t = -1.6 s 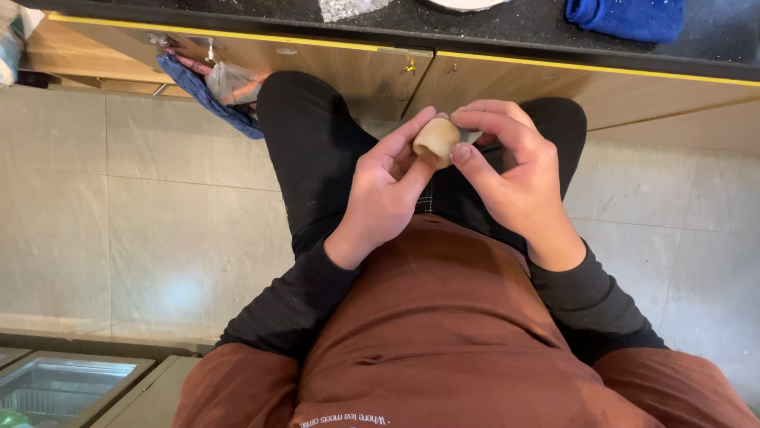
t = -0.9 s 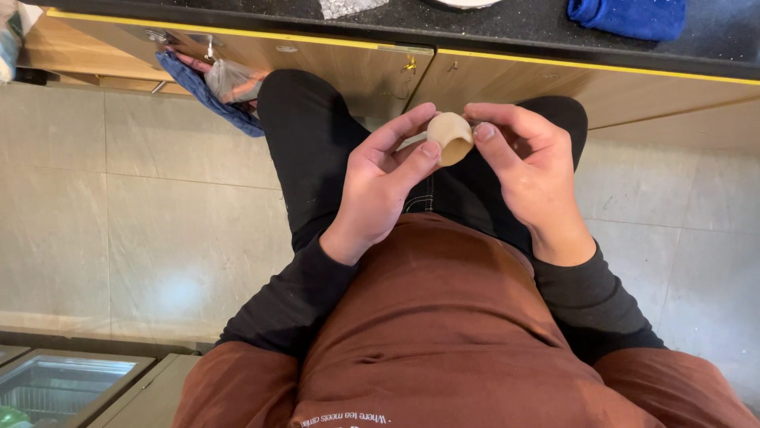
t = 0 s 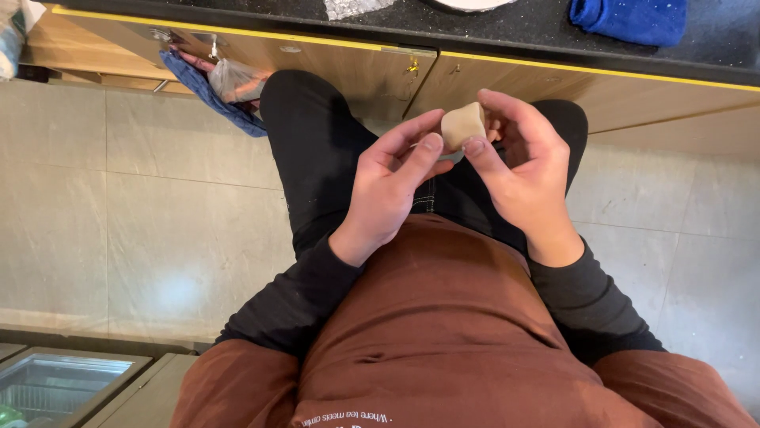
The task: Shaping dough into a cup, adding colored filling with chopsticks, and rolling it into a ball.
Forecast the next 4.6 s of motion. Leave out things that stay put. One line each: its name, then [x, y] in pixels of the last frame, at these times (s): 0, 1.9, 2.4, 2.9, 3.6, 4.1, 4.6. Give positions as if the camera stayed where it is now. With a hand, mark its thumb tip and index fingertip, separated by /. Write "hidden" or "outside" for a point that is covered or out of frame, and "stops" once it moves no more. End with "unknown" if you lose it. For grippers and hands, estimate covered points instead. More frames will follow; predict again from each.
beige dough cup / ball: [463, 126] [393, 122] [409, 127] [406, 127] [408, 124] [414, 110] [429, 116]
turquoise dough filling: hidden hidden hidden hidden outside [435, 98] [442, 134]
left hand: [434, 139]/[437, 111] [392, 125]/[383, 98] [409, 131]/[399, 104] [401, 126]/[398, 104] [390, 115]/[403, 101] [391, 104]/[406, 86] [409, 121]/[427, 91]

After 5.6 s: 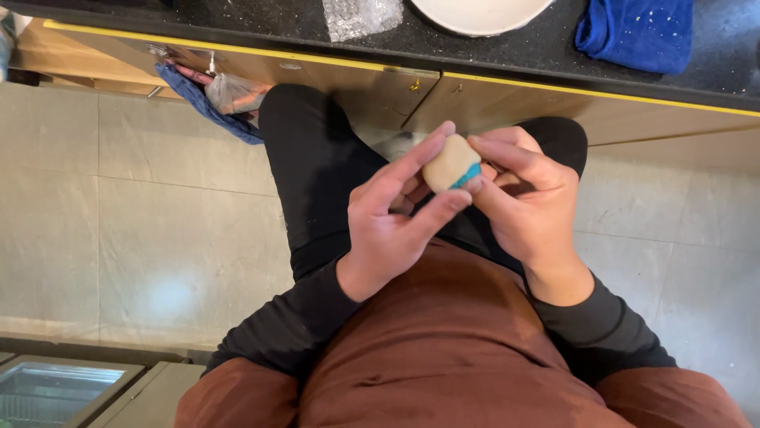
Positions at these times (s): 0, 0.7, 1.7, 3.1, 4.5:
beige dough cup / ball: [450, 163] [446, 165] [444, 173] [450, 193] [490, 127]
turquoise dough filling: [468, 176] [447, 168] [431, 177] hidden [474, 129]
left hand: [461, 197]/[440, 138] [435, 168]/[441, 132] [421, 162]/[451, 127] [411, 135]/[486, 133] [481, 137]/[464, 103]
right hand: [465, 177]/[471, 146] [457, 174]/[468, 154] [452, 218]/[471, 154] [419, 219]/[435, 156] [509, 120]/[471, 69]

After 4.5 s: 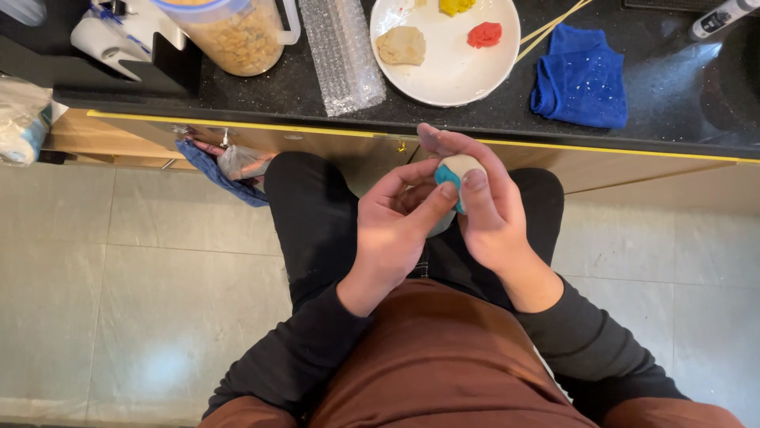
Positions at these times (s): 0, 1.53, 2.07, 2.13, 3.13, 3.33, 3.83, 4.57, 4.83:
beige dough cup / ball: [461, 178] [492, 169] [470, 197] [463, 192] [445, 221] [425, 223] [410, 206] [409, 208] [407, 213]
turquoise dough filling: [448, 181] [492, 167] [453, 198] [449, 196] [454, 227] [429, 226] [411, 207] [407, 221] [404, 224]
left hand: [456, 187]/[440, 161] [411, 410]/[394, 355] [449, 204]/[458, 181] [442, 204]/[447, 177] [418, 197]/[436, 180] [410, 189]/[436, 190] [388, 183]/[408, 186] [393, 179]/[413, 184] [392, 176]/[412, 193]
right hand: [471, 171]/[440, 135] [518, 139]/[466, 141] [470, 199]/[458, 159] [466, 205]/[466, 160] [463, 208]/[466, 198] [439, 212]/[435, 205] [413, 221]/[410, 218] [416, 220]/[415, 209] [408, 226]/[413, 211]

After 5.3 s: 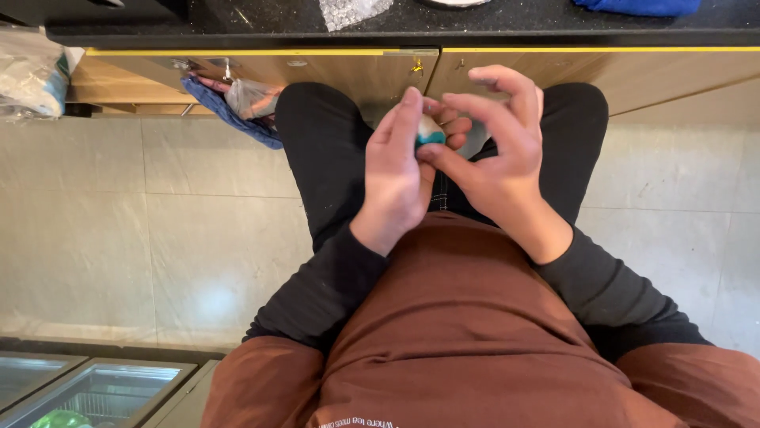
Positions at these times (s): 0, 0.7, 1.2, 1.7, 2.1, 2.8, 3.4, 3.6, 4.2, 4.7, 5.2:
beige dough cup / ball: [429, 132] [433, 138] [432, 145] hidden hidden [407, 137] hidden hidden hidden hidden hidden
turquoise dough filling: [431, 140] [414, 147] hidden hidden hidden hidden hidden hidden hidden hidden hidden
left hand: [409, 93]/[436, 111] [388, 88]/[467, 74] [412, 102]/[457, 104] [311, 84]/[354, 28] [332, 99]/[404, 52] [368, 85]/[413, 51] [339, 116]/[403, 66] [336, 104]/[386, 54] [325, 111]/[388, 36] [282, 109]/[318, 30] [295, 228]/[251, 145]
right hand: [420, 137]/[447, 101] [414, 164]/[455, 113] [436, 152]/[424, 99] [378, 188]/[354, 123] [362, 223]/[327, 173] [492, 104]/[521, 105] [337, 116]/[321, 8] [339, 265]/[300, 177] [328, 280]/[289, 203] [355, 168]/[331, 143] [344, 199]/[282, 163]

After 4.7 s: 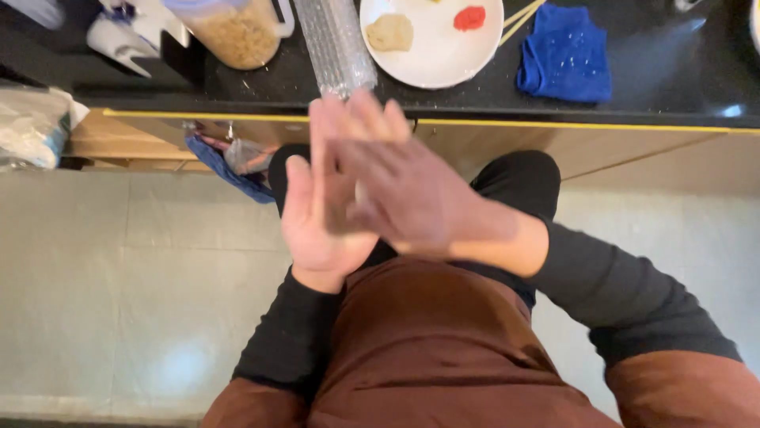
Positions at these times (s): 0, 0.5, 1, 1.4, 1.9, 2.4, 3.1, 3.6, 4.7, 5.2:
beige dough cup / ball: hidden hidden hidden hidden hidden hidden [384, 176] [385, 196] [416, 199] [407, 181]
left hand: [293, 158]/[326, 99] [299, 259]/[265, 186] [321, 164]/[360, 124] [305, 158]/[342, 108] [375, 187]/[416, 169] [254, 163]/[297, 104] [335, 144]/[373, 108] [344, 173]/[337, 111] [392, 208]/[371, 188] [346, 158]/[415, 122]
right hand: [354, 207]/[334, 185] [344, 233]/[293, 201] [346, 264]/[304, 206] [333, 291]/[295, 246] [303, 218]/[271, 129] [339, 265]/[287, 230] [443, 130]/[406, 117] [450, 175]/[426, 118] [465, 185]/[422, 97] [429, 163]/[435, 71]

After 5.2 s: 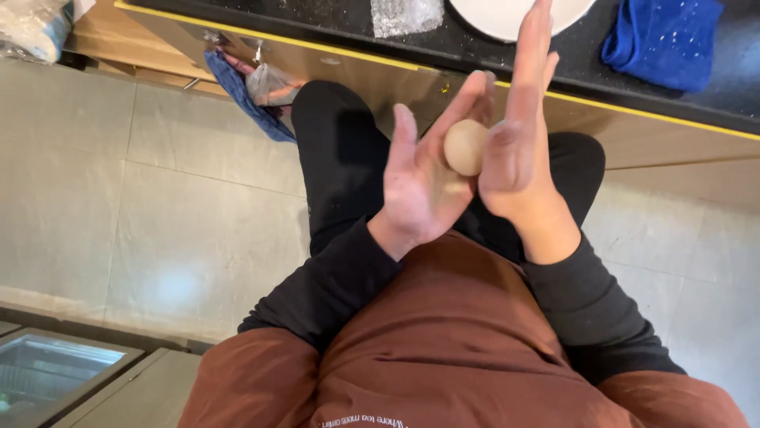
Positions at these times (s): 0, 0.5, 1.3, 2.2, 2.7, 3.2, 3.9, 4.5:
beige dough cup / ball: [467, 147] [446, 181] [465, 159] [476, 170] [460, 149] [466, 155] [511, 45] outside
left hand: [400, 108]/[484, 79] [372, 133]/[417, 55] [421, 90]/[476, 62] [476, 117]/[521, 126] [444, 92]/[511, 98] [440, 88]/[510, 104] [420, 76]/[467, 78] [336, 108]/[378, 101]
right hand: [512, 133]/[538, 17] [451, 191]/[501, 81] [488, 165]/[480, 58] [538, 82]/[502, 19] [627, 74]/[534, 70] [449, 184]/[462, 120] [485, 75]/outside outside

